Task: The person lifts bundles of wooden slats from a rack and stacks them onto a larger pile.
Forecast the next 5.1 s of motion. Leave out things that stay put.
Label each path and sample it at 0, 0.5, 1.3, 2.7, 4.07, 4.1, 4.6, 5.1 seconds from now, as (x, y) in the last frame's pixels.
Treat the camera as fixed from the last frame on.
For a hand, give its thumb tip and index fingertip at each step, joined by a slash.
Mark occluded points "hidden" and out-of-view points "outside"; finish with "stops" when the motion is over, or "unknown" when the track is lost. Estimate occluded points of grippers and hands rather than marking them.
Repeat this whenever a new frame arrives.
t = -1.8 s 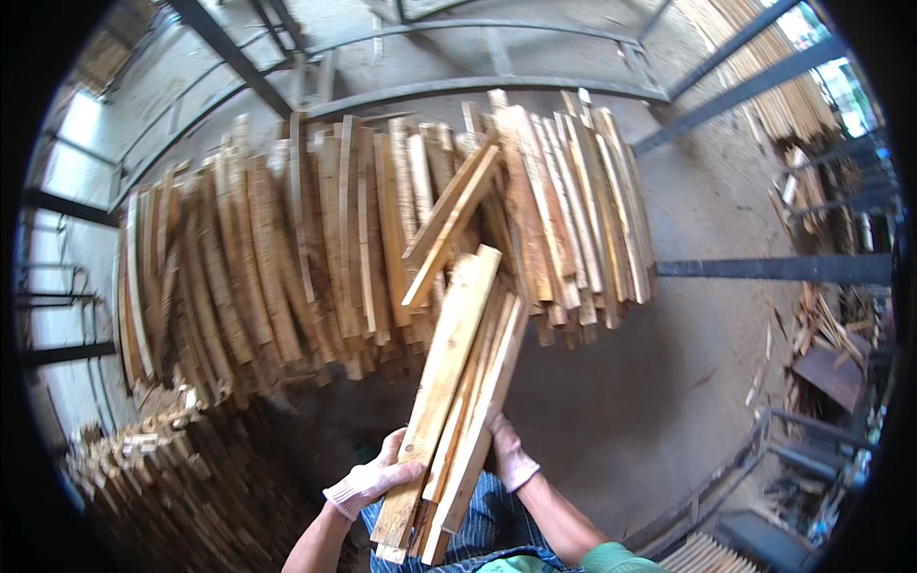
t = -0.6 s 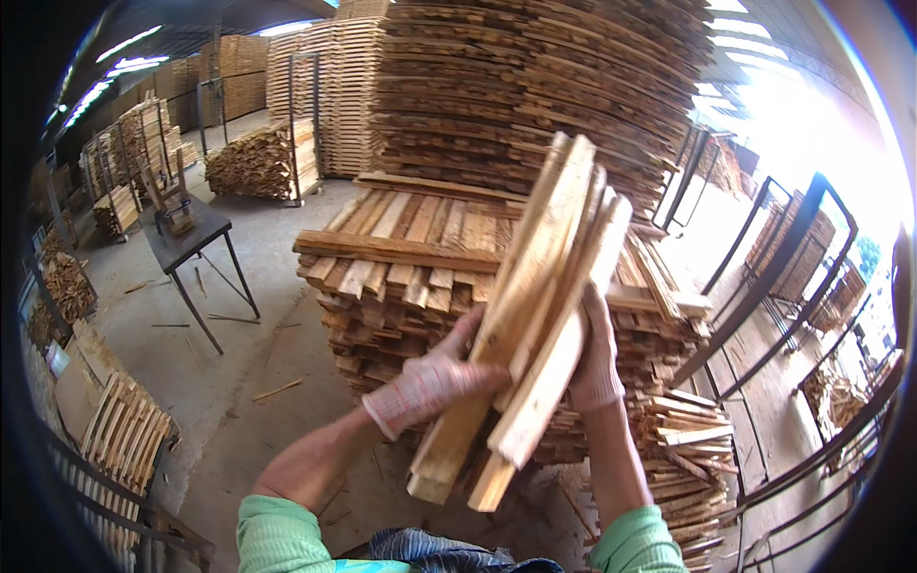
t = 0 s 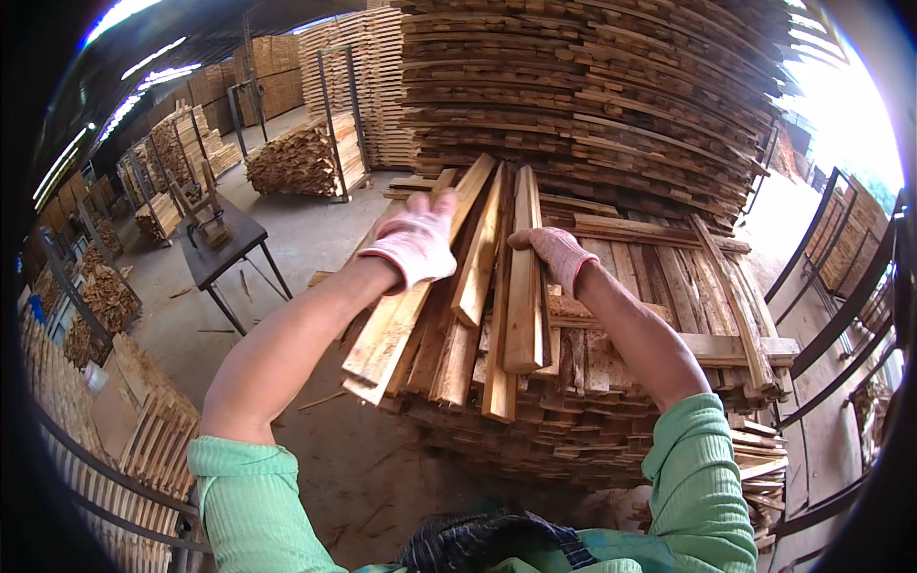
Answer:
bundle of wooden slats: (461, 286) (440, 285) (440, 285) hidden hidden hidden hidden hidden
wide pale wooden slat: (413, 279) (370, 260) (350, 276) (345, 279) (368, 274) (365, 270) (314, 262) (314, 266)
light tan wooden slat: (526, 272) (605, 273) (541, 248) stops
smooth pale wooden slat: hidden hidden hidden (445, 257) (396, 241) (401, 239) (421, 265) (418, 269)
left hand: (443, 258)/(435, 194) (415, 235)/(402, 199) (383, 255)/(377, 217) (369, 222)/(368, 228) (382, 220)/(386, 230) (378, 220)/(378, 228) (321, 205)/(333, 221) (325, 199)/(338, 215)
right hand: (516, 237)/(517, 245) (606, 274)/(600, 251) (532, 240)/(540, 213) (437, 230)/(441, 226) (397, 213)/(407, 202) (398, 212)/(402, 201) (423, 249)/(427, 240) (452, 265)/(463, 248)

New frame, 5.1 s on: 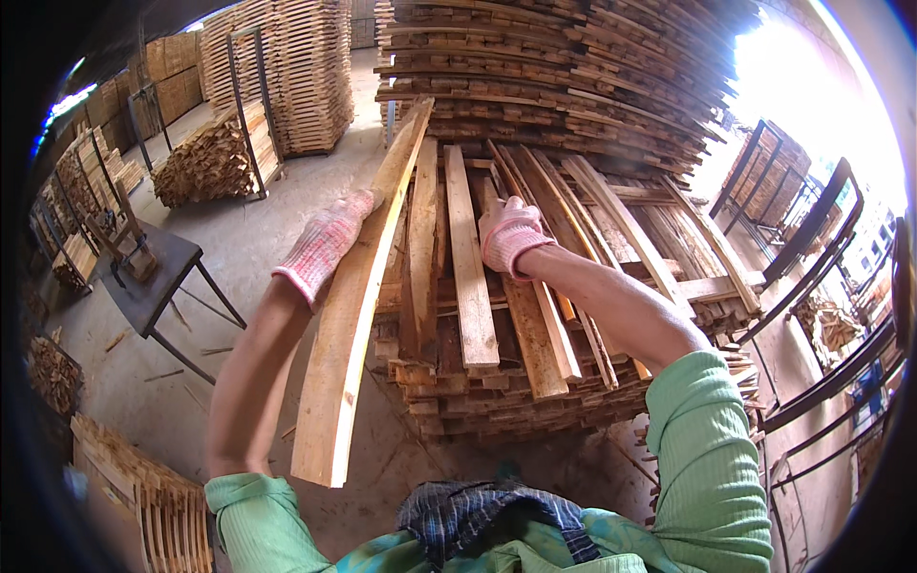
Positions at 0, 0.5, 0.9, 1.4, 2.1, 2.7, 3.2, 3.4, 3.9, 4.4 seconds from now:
wide pale wooden slat: (358, 279) (378, 276) (407, 277) (377, 272) (388, 269) (379, 280) (380, 286) (386, 281) (381, 283) (381, 287)
orange-brown wooden slat: (523, 294) (494, 260) (458, 264) (427, 255) stops
speckled wooden slat: hidden hidden hidden hidden hidden (541, 284) (537, 274) (510, 275) (492, 261) (466, 272)
left hand: (367, 190)/(374, 209) (394, 191)/(397, 203) (416, 216)/(391, 216) (388, 214)/(373, 216) (395, 219)/(375, 223) (405, 215)/(384, 197) (411, 223)/(387, 192) (411, 224)/(385, 188) (409, 236)/(387, 200) (415, 230)/(385, 194)
right hand: (499, 249)/(501, 229) (499, 207)/(503, 195) (444, 212)/(445, 207) (426, 209)/(425, 204) (458, 179)/(458, 166) (510, 227)/(532, 188) (502, 194)/(510, 187) (468, 219)/(481, 195) (444, 189)/(462, 175) (445, 191)/(440, 179)

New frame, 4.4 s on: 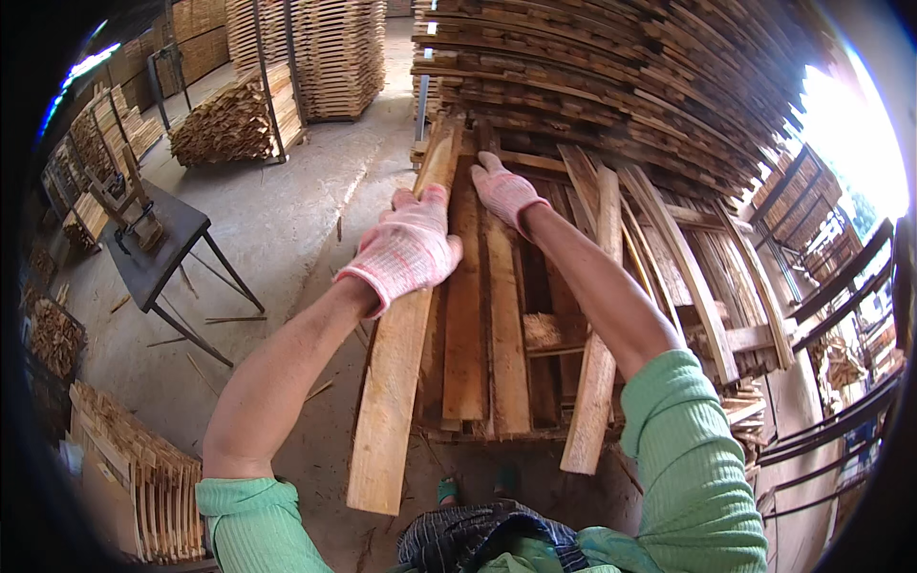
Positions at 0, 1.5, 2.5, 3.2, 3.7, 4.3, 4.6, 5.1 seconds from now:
wide pale wooden slat: (405, 308) (406, 295) (406, 274) (391, 287) (397, 292) (405, 290) (440, 271) (440, 271)
light tan wooden slat: (688, 265) (688, 265) (688, 265) (688, 265) (688, 265) (688, 265) (669, 264) (579, 270)
broad tan wooden slat: hidden (635, 288) (547, 303) (546, 295) stops
rough brown wooden slat: hidden hidden (651, 270) (644, 297) (596, 272) (559, 279) (547, 256) (547, 256)
left hand: (453, 244)/(419, 192) (477, 230)/(432, 185) (472, 221)/(446, 175) (454, 228)/(420, 177) (452, 225)/(419, 175) (480, 224)/(443, 177) (540, 298)/(522, 216) (518, 426)/(578, 344)
right hand: (487, 187)/(483, 173) (593, 214)/(592, 195) (501, 197)/(502, 185) (622, 250)/(627, 216) (565, 225)/(562, 201) (544, 197)/(544, 189) (623, 214)/(625, 179) (554, 224)/(561, 204)

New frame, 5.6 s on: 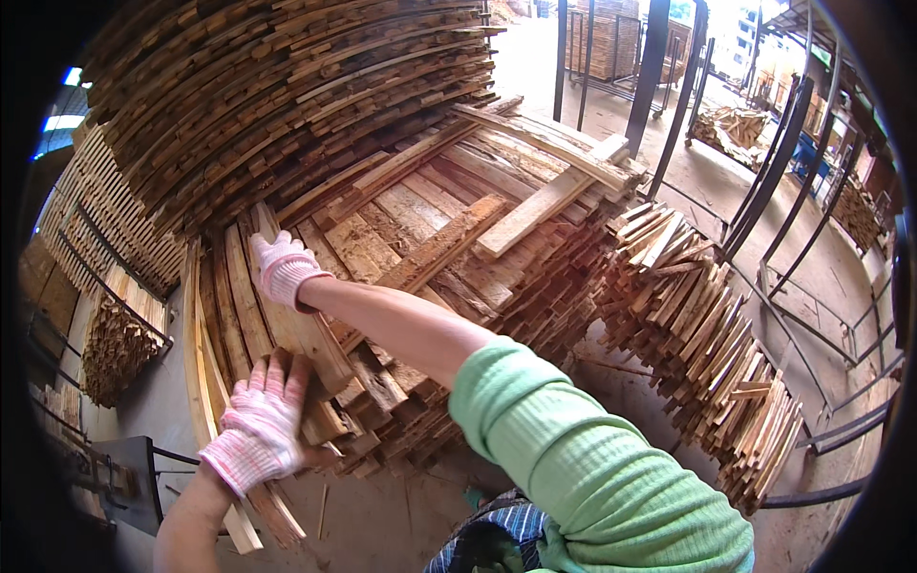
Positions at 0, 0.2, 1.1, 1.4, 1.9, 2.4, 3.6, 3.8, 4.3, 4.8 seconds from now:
light tan wooden slat: (298, 308) (299, 288) stops
pair of yellowish wooden slats: hidden hidden (810, 343) (783, 344) (771, 359) (766, 382) (791, 383) (800, 373) hidden hidden
bundle of mixed wooden slats: hidden hidden (734, 390) (734, 390) (734, 390) (733, 395) (732, 394) (737, 402) (772, 401) (739, 398)
left hand: (330, 460)/(293, 357) (378, 460)/(356, 362) (788, 353)/(782, 346) (715, 412)/(701, 415) (726, 421)/(702, 422) (726, 412)/(707, 415) (730, 406)/(713, 401) (738, 412)/(719, 411) (775, 416)/(756, 420) (758, 385)/(736, 383)
right hand: (264, 266)/(268, 243) (362, 299)/(350, 268) (720, 437)/(715, 439) (749, 378)/(752, 396) (723, 421)/(734, 432) (714, 457)/(716, 444) (728, 423)/(721, 420) (734, 437)/(727, 429) (790, 411)/(772, 421) (762, 393)/(744, 402)

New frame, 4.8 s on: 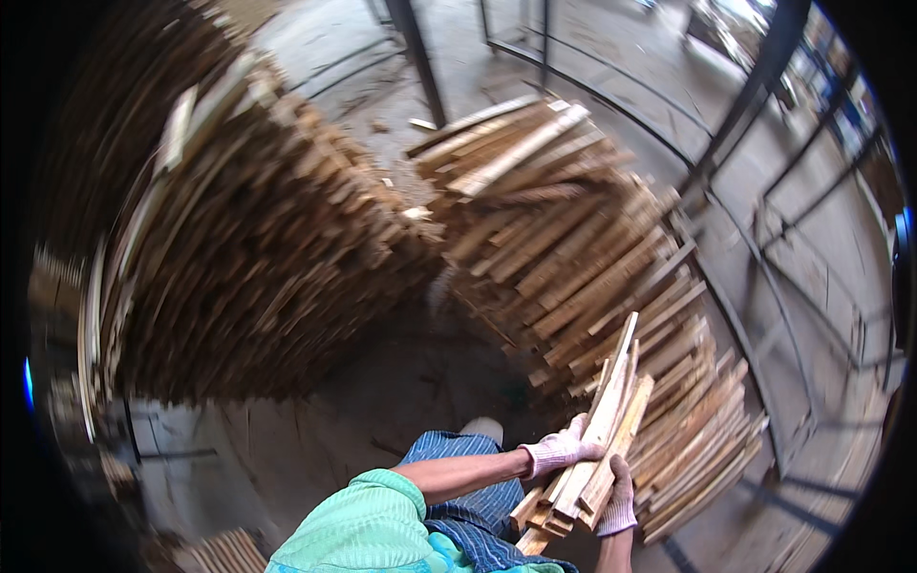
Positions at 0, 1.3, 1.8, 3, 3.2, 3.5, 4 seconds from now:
bundle of mixed wooden slats: (595, 437) (148, 203) (163, 179) (112, 256) hidden hidden hidden
narrow pale wooden slats: hidden (104, 256) (131, 216) (107, 301) (89, 304) (97, 341) (88, 301)
left hand: (607, 447)/(589, 414) (106, 264)/(106, 253) (126, 204)/(122, 207) (103, 289)/(105, 286) (86, 298)/(83, 292) (91, 324)/(89, 324) (77, 286)/(77, 275)
right hand: (617, 458)/(594, 449) (131, 199)/(142, 197) (142, 184)/(149, 151) (89, 259)/(100, 229) (110, 272)/(119, 241) (116, 290)/(115, 275) (125, 217)/(132, 182)

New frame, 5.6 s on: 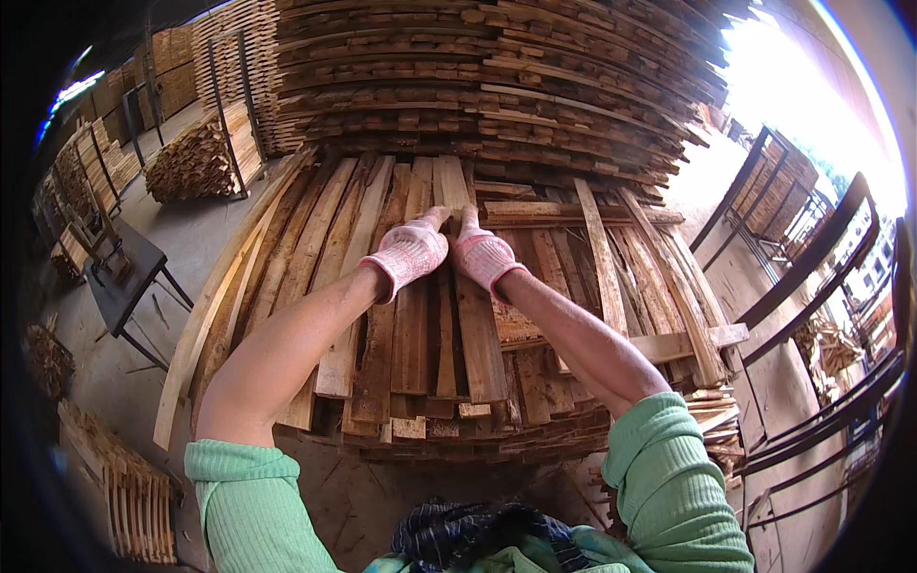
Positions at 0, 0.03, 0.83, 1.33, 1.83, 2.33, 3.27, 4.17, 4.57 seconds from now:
pale wooden slat: (673, 279) (673, 279) (671, 283) (511, 280) (530, 283) (508, 300) hidden hidden hidden
long speckled wooden slat: (606, 279) (606, 279) (606, 279) (606, 279) (606, 279) (601, 332) (710, 377) hidden hidden
left hand: (443, 242)/(441, 221) (443, 237)/(444, 215) (467, 276)/(455, 239) (480, 264)/(467, 231) (487, 284)/(482, 231) (482, 287)/(476, 244) unknown
right hand: (452, 240)/(470, 219) (451, 238)/(470, 220) (648, 273)/(655, 237) (490, 255)/(499, 226) (498, 241)/(502, 217) (573, 272)/(579, 238) (646, 540)/(663, 529) outside outside

